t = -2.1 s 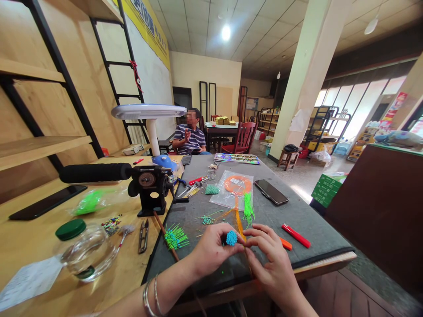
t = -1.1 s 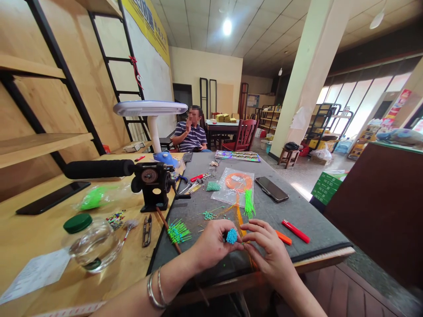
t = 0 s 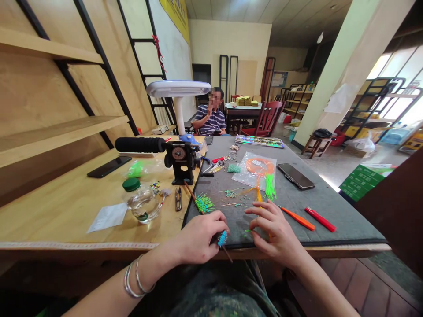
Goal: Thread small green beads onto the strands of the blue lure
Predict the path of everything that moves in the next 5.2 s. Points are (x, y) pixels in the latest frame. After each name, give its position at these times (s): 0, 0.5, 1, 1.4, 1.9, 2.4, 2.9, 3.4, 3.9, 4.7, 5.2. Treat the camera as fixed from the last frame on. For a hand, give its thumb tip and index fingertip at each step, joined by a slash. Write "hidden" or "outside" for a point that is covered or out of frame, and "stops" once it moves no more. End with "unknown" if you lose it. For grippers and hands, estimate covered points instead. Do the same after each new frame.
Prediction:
blue-tipped lure bundle: (222, 238) (221, 224) (221, 226) (220, 224) (209, 217) (250, 225) (254, 225) (248, 229) (251, 207) (245, 200) (248, 234)
left hand: (217, 242)/(229, 241) (213, 222)/(227, 223) (232, 242)/(226, 226) (229, 232)/(223, 226) (207, 218)/(214, 216) (244, 225)/(253, 226) (249, 225)/(255, 229) (245, 231)/(248, 235) (259, 215)/(254, 216) (260, 209)/(252, 211) (245, 231)/(251, 236)
right hand: (255, 231)/(251, 232) (253, 235)/(246, 237) (241, 229)/(237, 232) (246, 221)/(245, 222) (235, 240)/(240, 252) (265, 250)/(263, 254) (281, 252)/(277, 254) (283, 258)/(278, 260) (268, 230)/(261, 220) (282, 221)/(279, 215) (269, 237)/(260, 234)

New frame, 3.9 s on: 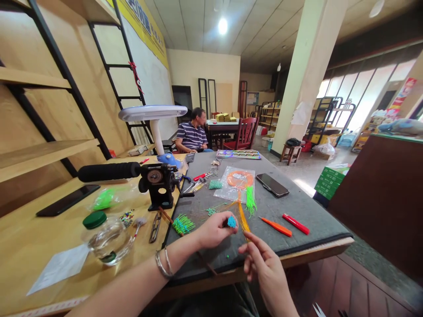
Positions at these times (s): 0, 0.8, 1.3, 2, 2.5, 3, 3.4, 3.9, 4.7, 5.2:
blue-tipped lure bundle: (231, 223) (225, 217) (232, 252) (223, 211) (226, 216) (227, 219) (232, 240) (224, 223) (209, 261) (217, 267)
left hand: (239, 230)/(235, 231) (238, 223)/(232, 227) (228, 250)/(235, 254) (236, 217)/(231, 220) (239, 219)/(233, 223) (241, 224)/(234, 226) (236, 245)/(240, 248) (239, 229)/(233, 232) (229, 263)/(224, 273) (240, 268)/(236, 273)
right hand: (248, 245)/(243, 235) (260, 232)/(258, 226) (253, 251)/(244, 250) (256, 238)/(252, 236) (240, 212)/(238, 213) (244, 211)/(243, 214) (266, 219)/(262, 220) (254, 196)/(256, 197) (254, 197)/(255, 196) (259, 221)/(264, 231)

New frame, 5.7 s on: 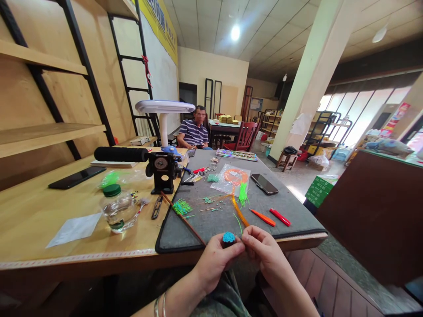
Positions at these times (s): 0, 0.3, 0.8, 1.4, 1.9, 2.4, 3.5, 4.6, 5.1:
blue-tipped lure bundle: (228, 239) (225, 236) (215, 228) stops
red stick lighter: (280, 217) (281, 217) (277, 219) (236, 244) (235, 243) (236, 243) (237, 244) stops
thin green tube strand: (239, 225) (239, 232) (226, 219) (228, 222) stops
left hand: (248, 243)/(242, 250) (241, 240)/(237, 244) (231, 226)/(229, 228) (228, 224)/(232, 230) (231, 223)/(233, 232) (232, 224)/(233, 232) (233, 225)/(233, 234) (234, 224)/(232, 235) (231, 224)/(233, 231)
right hand: (241, 235)/(246, 244) (268, 215)/(266, 216) (270, 219)/(265, 224) (238, 230)/(233, 244) (238, 228)/(233, 245) (237, 228)/(234, 245) (237, 229)/(234, 245) (236, 229)/(234, 245) (240, 227)/(233, 245)

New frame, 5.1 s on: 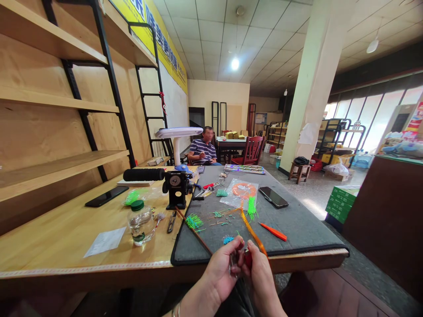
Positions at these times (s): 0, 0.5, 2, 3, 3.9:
blue-tipped lure bundle: (228, 240) (229, 241) (233, 240) (235, 235) (226, 223)
red stick lighter: (248, 258) (290, 223) (296, 229) stops
thin green tube strand: (239, 234) (240, 238) (246, 236) (254, 223) (236, 225)
left hand: (240, 237)/(242, 244) (241, 239)/(240, 243) (249, 240)/(249, 242) (250, 235)/(248, 240) (235, 223)/(239, 228)
right hand: (248, 240)/(243, 259) (289, 220)/(289, 228) (253, 241)/(248, 243) (260, 223)/(258, 231) (237, 229)/(235, 241)

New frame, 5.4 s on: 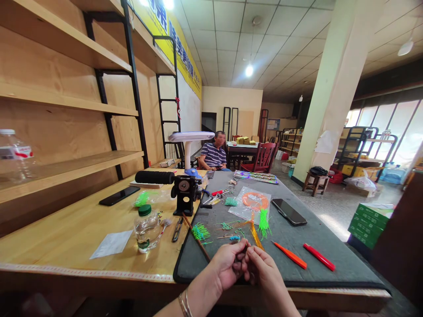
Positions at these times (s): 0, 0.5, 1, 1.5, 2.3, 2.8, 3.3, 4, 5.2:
blue-tipped lure bundle: (235, 239) (235, 238) (235, 239) (235, 238) (233, 235) (230, 229) (231, 226) (230, 221) (234, 221)
thin green tube strand: (244, 236) (243, 236) (243, 236) (243, 234) (242, 231) (239, 226) (240, 228) (239, 224) (244, 223)
left hand: (245, 238)/(248, 246) (246, 238)/(248, 247) (250, 236)/(249, 246) (251, 238)/(250, 245) (249, 235)/(247, 242) (246, 229)/(242, 235) (245, 225)/(241, 232) (244, 222)/(240, 226) (245, 222)/(243, 226)
right hand: (247, 246)/(245, 261) (247, 246)/(245, 261) (247, 246)/(246, 260) (248, 247)/(247, 259) (245, 248)/(246, 256) (242, 243)/(244, 252) (239, 237)/(242, 247) (237, 236)/(240, 243) (241, 236)/(240, 237)

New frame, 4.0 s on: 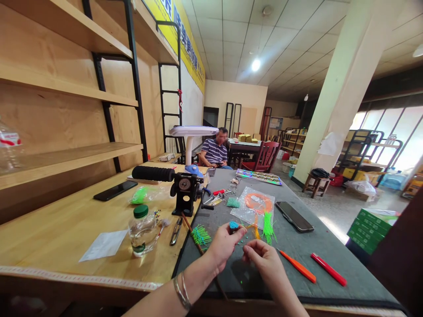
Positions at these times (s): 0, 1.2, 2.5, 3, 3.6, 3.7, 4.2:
blue-tipped lure bundle: (234, 226) (238, 227) (249, 238) (255, 250) (250, 241) (258, 250) (261, 259)
thin green tube strand: (244, 231) (249, 229) (258, 229) (266, 239) (264, 245) (264, 244) hidden
left hand: (250, 229)/(245, 232) (251, 228)/(248, 232) (259, 243)/(255, 246) (257, 257)/(257, 261) (260, 247)/(264, 247) (267, 253)/(270, 249) (269, 260)/(272, 262)
right hand: (242, 244)/(244, 251) (245, 244)/(244, 243) (262, 218)/(254, 222) (267, 226)/(262, 229) (274, 236)/(265, 233) (275, 241)/(265, 236) (279, 268)/(279, 249)

